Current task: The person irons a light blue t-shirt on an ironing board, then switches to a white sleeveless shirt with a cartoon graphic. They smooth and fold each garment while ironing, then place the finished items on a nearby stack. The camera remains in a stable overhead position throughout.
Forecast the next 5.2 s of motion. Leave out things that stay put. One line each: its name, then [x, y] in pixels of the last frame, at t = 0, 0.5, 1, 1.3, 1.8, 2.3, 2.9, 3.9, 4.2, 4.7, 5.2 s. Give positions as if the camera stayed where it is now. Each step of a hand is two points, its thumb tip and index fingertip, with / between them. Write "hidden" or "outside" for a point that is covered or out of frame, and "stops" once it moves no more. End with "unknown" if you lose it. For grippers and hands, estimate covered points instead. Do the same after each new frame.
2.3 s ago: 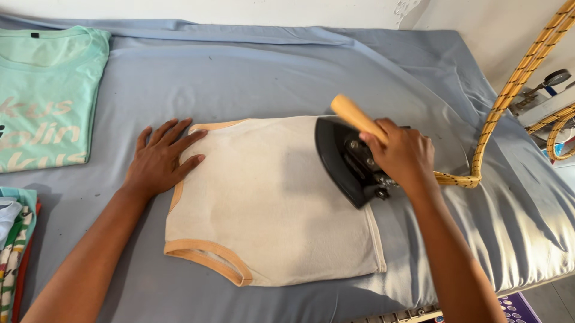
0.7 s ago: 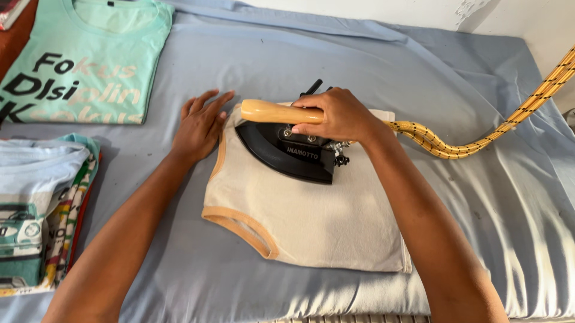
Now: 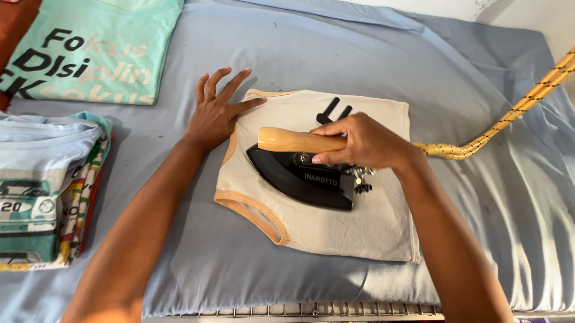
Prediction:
black steam iron with wooden handle: [305, 170] [320, 196] [343, 201] [380, 194] [398, 181] [407, 154] [392, 224] [295, 196] [286, 163] [290, 140] [339, 172]
left hand: [236, 112]/[261, 105] [238, 113]/[260, 111] [247, 110]/[255, 109] [317, 165]/[315, 121] [307, 181]/[299, 139] [298, 179]/[294, 136] [250, 155]/[260, 128] [228, 128]/[241, 112] [228, 126]/[239, 112] [238, 131]/[236, 101] [227, 126]/[250, 99]
right hand: [316, 167]/[313, 137] [337, 200]/[329, 167] [352, 196]/[365, 171] [390, 182]/[411, 164] [417, 167]/[437, 159] [424, 152]/[438, 126] [422, 239]/[400, 208] [309, 190]/[312, 159] [297, 144]/[308, 121] [299, 122]/[309, 104] [355, 157]/[363, 129]

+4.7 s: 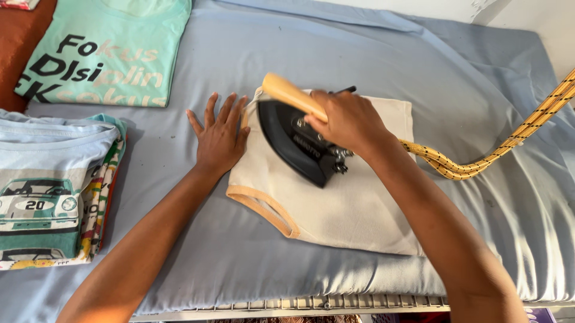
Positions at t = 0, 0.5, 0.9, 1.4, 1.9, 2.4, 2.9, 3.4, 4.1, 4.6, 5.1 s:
black steam iron with wooden handle: [299, 136] [347, 166] [358, 141] [391, 127] [410, 157] [411, 146] [388, 185] [361, 219] [304, 192] [286, 143] [310, 120]
left hand: [247, 130]/[245, 100] [236, 125]/[258, 99] [295, 136]/[294, 107] [295, 134]/[293, 105] [294, 134]/[293, 104] [269, 128]/[267, 97] [271, 131]/[269, 100] [274, 132]/[272, 102] [249, 102]/[240, 73] [227, 87]/[224, 70] [237, 116]/[260, 101]
right hand: [308, 119]/[317, 102] [362, 152]/[369, 124] [375, 121]/[390, 111] [411, 110]/[429, 104] [437, 151]/[448, 144] [430, 138]/[442, 119] [418, 183]/[404, 158] [389, 216]/[378, 201] [331, 173]/[332, 157] [308, 116]/[313, 109] [339, 94]/[338, 85]

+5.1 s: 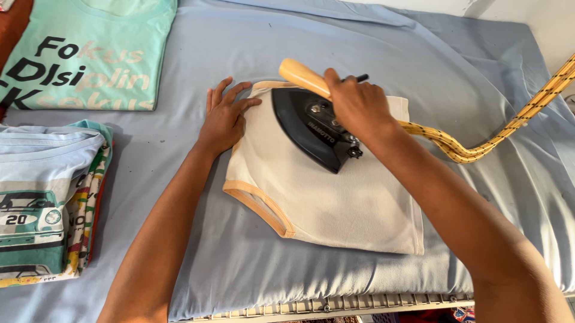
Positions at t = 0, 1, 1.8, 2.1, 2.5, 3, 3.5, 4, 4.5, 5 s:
black steam iron with wooden handle: [311, 121] [404, 145] [368, 156] [340, 137] [311, 128] [291, 135] [301, 190] [317, 202] [377, 188] [389, 216]
left hand: [236, 119]/[259, 102] [251, 111]/[265, 101] [242, 107]/[254, 99] [242, 106]/[251, 100] [236, 105]/[250, 97] [232, 103]/[230, 78] [239, 119]/[232, 90] [252, 130]/[245, 100] [266, 139]/[255, 113] [263, 146]/[248, 116]
right hand: [340, 93]/[338, 84] [429, 134]/[441, 122] [390, 145]/[390, 128] [356, 120]/[359, 103] [327, 109]/[325, 99] [307, 112]/[300, 100] [317, 177]/[311, 162] [338, 185]/[333, 172] [406, 173]/[413, 162] [413, 219]/[414, 198]

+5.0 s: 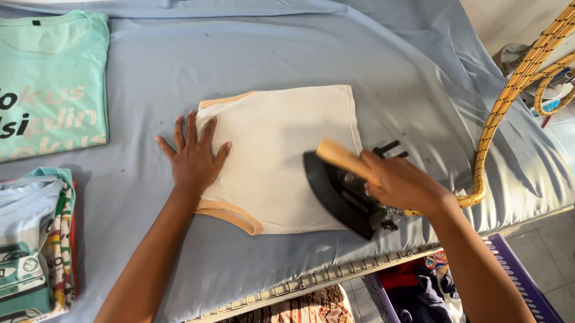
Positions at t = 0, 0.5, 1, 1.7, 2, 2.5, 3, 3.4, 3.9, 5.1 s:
black steam iron with wooden handle: [349, 189] [316, 196] [317, 152] [328, 126] [293, 127] [245, 125] [243, 130] [261, 138] [343, 125] [359, 198]
left hand: [230, 144]/[211, 118] [233, 144]/[215, 118] [231, 145]/[214, 119] [212, 106]/[201, 102] [208, 101]/[202, 104] [206, 98]/[201, 98] [206, 98]/[204, 97] [196, 97]/[195, 92] [206, 100]/[205, 93] [282, 169]/[264, 130]
right hand: [368, 189]/[368, 171] [332, 192]/[326, 181] [338, 145]/[339, 124] [338, 124]/[340, 102] [294, 125]/[305, 112] [240, 120]/[251, 107] [236, 124]/[245, 111] [255, 128]/[266, 117] [347, 109]/[363, 107] [375, 216]/[364, 190]

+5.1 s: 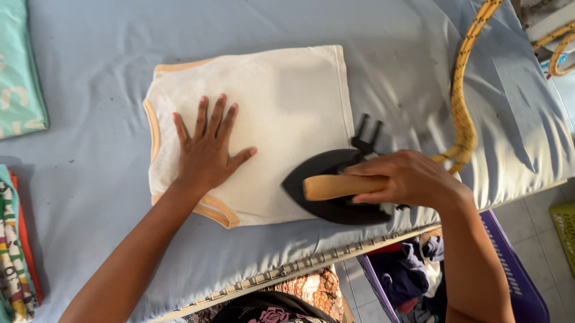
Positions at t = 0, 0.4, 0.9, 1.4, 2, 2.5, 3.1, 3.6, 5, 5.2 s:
black steam iron with wooden handle: [340, 187] [405, 137] [419, 105] stops
white sleeveless shirt with orange trim and cartoon print: [253, 137] [253, 137] [253, 137] [257, 134] [255, 146] [259, 150] [256, 134] outside [256, 101] [256, 97]
left hand: [256, 151]/[233, 105] [250, 145]/[233, 106] [196, 145]/[193, 131] [174, 68]/[177, 54] [160, 111]/[168, 106] [230, 132]/[234, 112] [159, 74]/[166, 67] outside [260, 175]/[262, 164] [298, 120]/[308, 110]
right hand: [357, 204]/[347, 174] [411, 124]/[435, 105] [338, 136]/[339, 113] [327, 51]/[322, 30] [350, 103]/[346, 96] [334, 123]/[335, 105] [368, 51]/[368, 54] outside [354, 154]/[364, 150] [356, 158]/[364, 157]

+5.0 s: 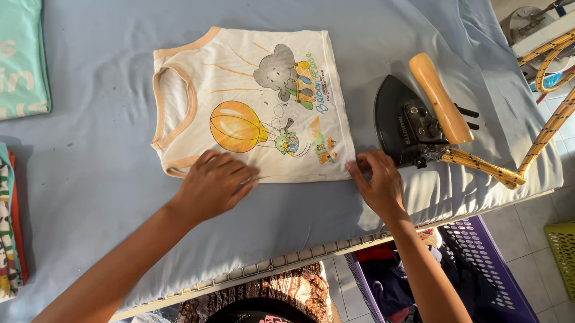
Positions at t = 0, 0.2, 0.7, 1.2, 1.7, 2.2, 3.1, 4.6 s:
black steam iron with wooden handle: [413, 118] [413, 118] [413, 118] [413, 118] [413, 118] [398, 116] [317, 107] [312, 73]
left hand: [252, 181]/[255, 170] [293, 128]/[304, 119] [316, 48]/[330, 28] [326, 37]/[320, 33] [337, 100]/[342, 65] [249, 108]/[237, 71] [199, 71]/[192, 54] [233, 27]/[218, 24]
right hand: [348, 165]/[358, 161] [349, 169]/[358, 168] [346, 172]/[355, 176] [348, 169]/[356, 177] [430, 118]/[455, 111] [417, 103]/[430, 89] [329, 87]/[337, 66] [323, 53]/[333, 41]

